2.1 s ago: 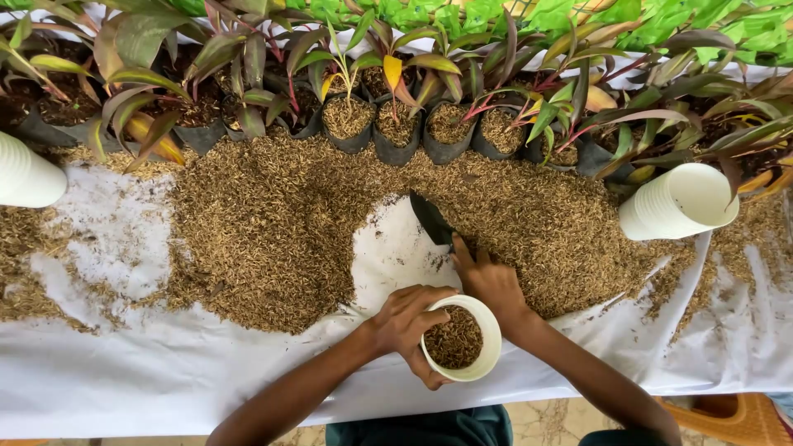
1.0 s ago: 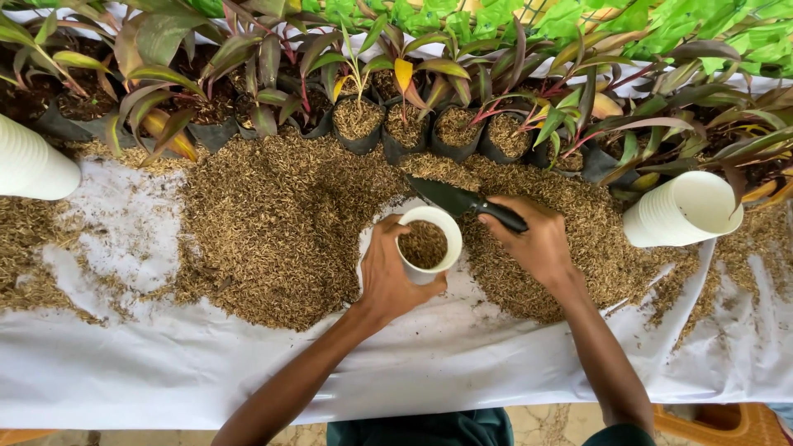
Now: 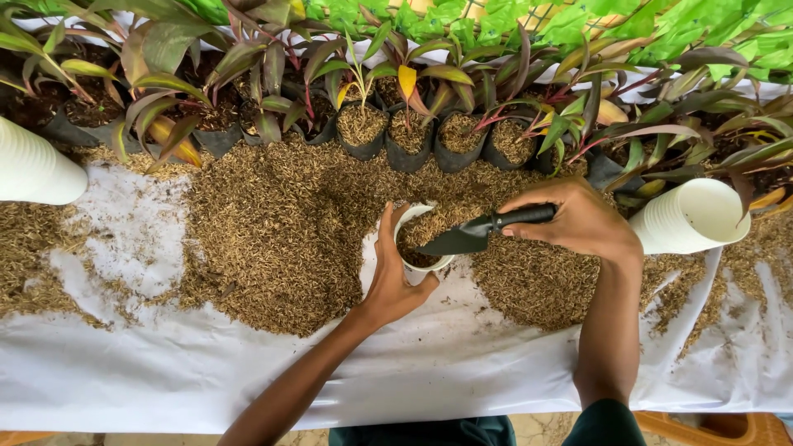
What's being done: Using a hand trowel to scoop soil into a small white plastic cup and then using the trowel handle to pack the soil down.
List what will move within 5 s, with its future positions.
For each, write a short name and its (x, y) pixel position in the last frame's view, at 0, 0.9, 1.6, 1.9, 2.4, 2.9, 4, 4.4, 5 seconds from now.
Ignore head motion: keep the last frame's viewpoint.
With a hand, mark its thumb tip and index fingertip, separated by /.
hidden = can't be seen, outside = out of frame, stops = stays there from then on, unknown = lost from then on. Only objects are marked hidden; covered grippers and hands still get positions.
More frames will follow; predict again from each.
small white plastic cup: (424, 240) (428, 236) (424, 236) (425, 236) (424, 236) (422, 235) (422, 238) (431, 252) (440, 259)
black hand trowel: (483, 228) (479, 232) (471, 229) (471, 228) (470, 228) (470, 225) (481, 224) (494, 198) (415, 199)
left hand: (432, 276)/(391, 201) (439, 273)/(401, 207) (444, 267)/(400, 213) (435, 268)/(405, 213) (433, 266)/(403, 220) (438, 265)/(397, 212) (433, 268)/(403, 210) (445, 281)/(413, 228) (442, 296)/(437, 240)
right hand: (513, 234)/(496, 213) (505, 238)/(491, 222) (500, 232)/(488, 216) (500, 232)/(489, 217) (500, 233)/(488, 217) (498, 232)/(489, 217) (512, 236)/(504, 222) (522, 213)/(512, 203) (446, 217)/(425, 200)

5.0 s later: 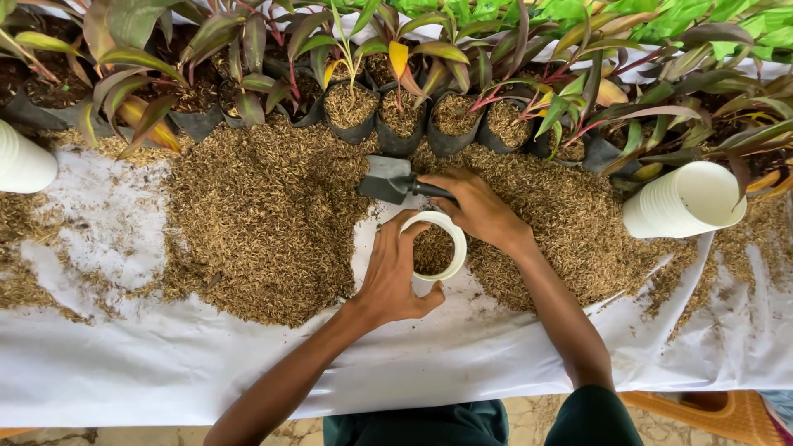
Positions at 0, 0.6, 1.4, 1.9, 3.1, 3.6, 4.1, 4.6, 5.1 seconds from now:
small white plastic cup: (432, 247) (429, 247) (421, 234) (418, 234) (419, 234) (420, 234) (420, 235) (430, 247) (455, 283)
black hand trowel: (406, 185) (405, 182) (491, 213) (475, 220) (470, 220) (474, 220) (482, 222) (487, 192) (401, 236)
left hand: (435, 284)/(429, 227) (441, 282)/(426, 220) (431, 270)/(393, 204) (435, 267)/(394, 204) (438, 265)/(394, 201) (438, 265)/(397, 195) (439, 267)/(400, 199) (441, 285)/(417, 218) (458, 320)/(452, 262)
right hand: (439, 203)/(416, 185) (441, 197)/(414, 174) (538, 218)/(499, 200) (519, 225)/(482, 209) (525, 224)/(491, 212) (525, 225)/(491, 212) (533, 228)/(501, 215) (528, 205)/(504, 188) (439, 227)/(415, 223)

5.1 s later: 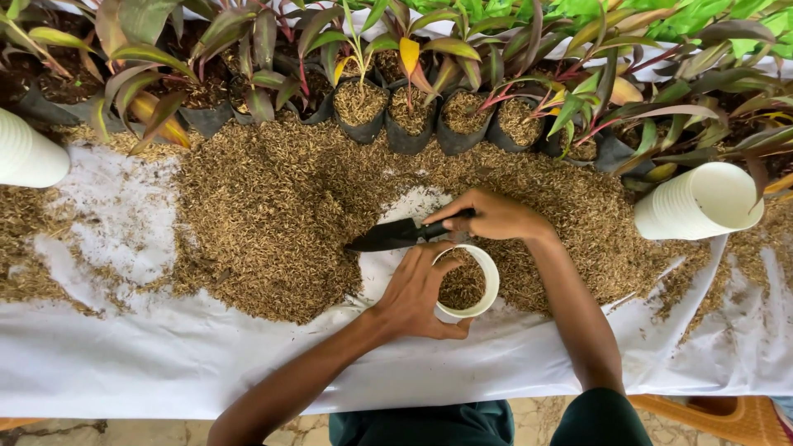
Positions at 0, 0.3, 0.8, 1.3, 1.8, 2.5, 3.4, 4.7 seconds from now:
small white plastic cup: (463, 281) (460, 277) (419, 229) (421, 227) (420, 227) (422, 229) stops
black hand trowel: (410, 233) (416, 187) (430, 175) (480, 176) (481, 208) (480, 212) (480, 216) (487, 216)
left hand: (466, 318)/(462, 261) (465, 314)/(458, 256) (435, 259)/(394, 201) (430, 260)/(397, 199) (431, 259)/(394, 195) (441, 255)/(398, 201) (444, 257)/(403, 203) (446, 259)/(410, 202)
right hand: (448, 225)/(425, 221) (451, 200)/(430, 183) (468, 188)/(446, 169) (525, 182)/(494, 163) (522, 208)/(489, 202) (526, 211)/(495, 205) (529, 214)/(496, 205) (539, 215)/(505, 208)

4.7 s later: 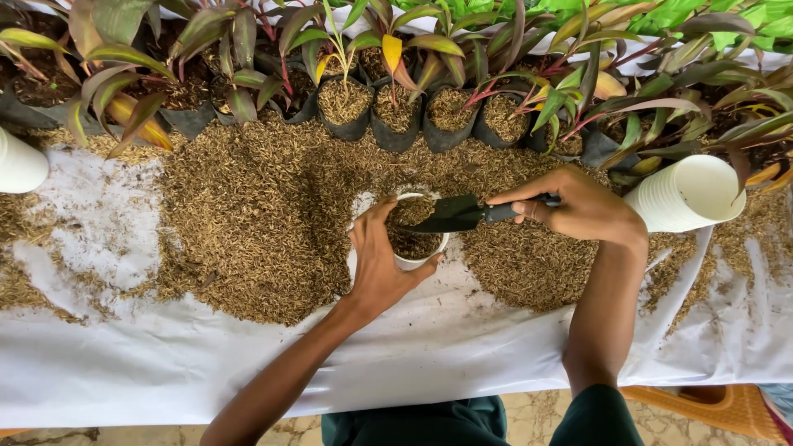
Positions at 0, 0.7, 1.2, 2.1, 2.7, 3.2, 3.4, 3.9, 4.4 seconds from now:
black hand trowel: (473, 214) (475, 215) (479, 216) (492, 212) (487, 193) (455, 201) (460, 200) (455, 204) (443, 211)
right hand: (524, 212)/(491, 206) (523, 216)/(490, 208) (522, 216)/(491, 207) (537, 222)/(505, 206) (504, 185)/(511, 173) (465, 196)/(476, 186) (472, 192)/(478, 183) (455, 203)/(464, 186) (451, 209)/(453, 200)

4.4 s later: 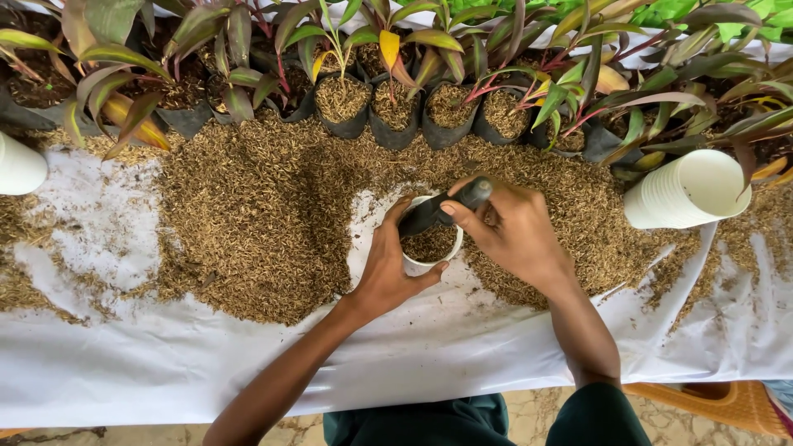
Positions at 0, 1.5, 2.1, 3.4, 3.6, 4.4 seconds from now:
left hand: (443, 265)/(409, 201) (438, 269)/(416, 207) (439, 268)/(419, 208) (440, 267)/(421, 211) stops
right hand: (450, 208)/(452, 198) (453, 208)/(456, 209) (451, 214)/(457, 214) (454, 210)/(456, 204) (452, 213)/(453, 206) (451, 217)/(448, 203)

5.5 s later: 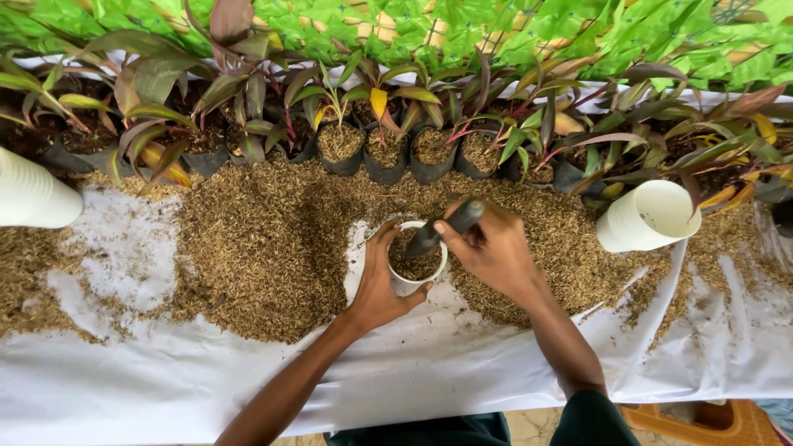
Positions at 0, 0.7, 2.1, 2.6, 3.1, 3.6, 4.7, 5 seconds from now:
left hand: (427, 285)/(400, 230) (425, 286)/(405, 232) (428, 284)/(406, 243) (429, 284)/(408, 244) (423, 288)/(404, 232) stops
right hand: (442, 227)/(447, 220) (432, 242)/(437, 233) (439, 241)/(443, 228) (447, 233)/(449, 222) (446, 235)/(449, 218) (436, 241)/(442, 238) (428, 235)/(429, 233) (434, 229)/(437, 225)

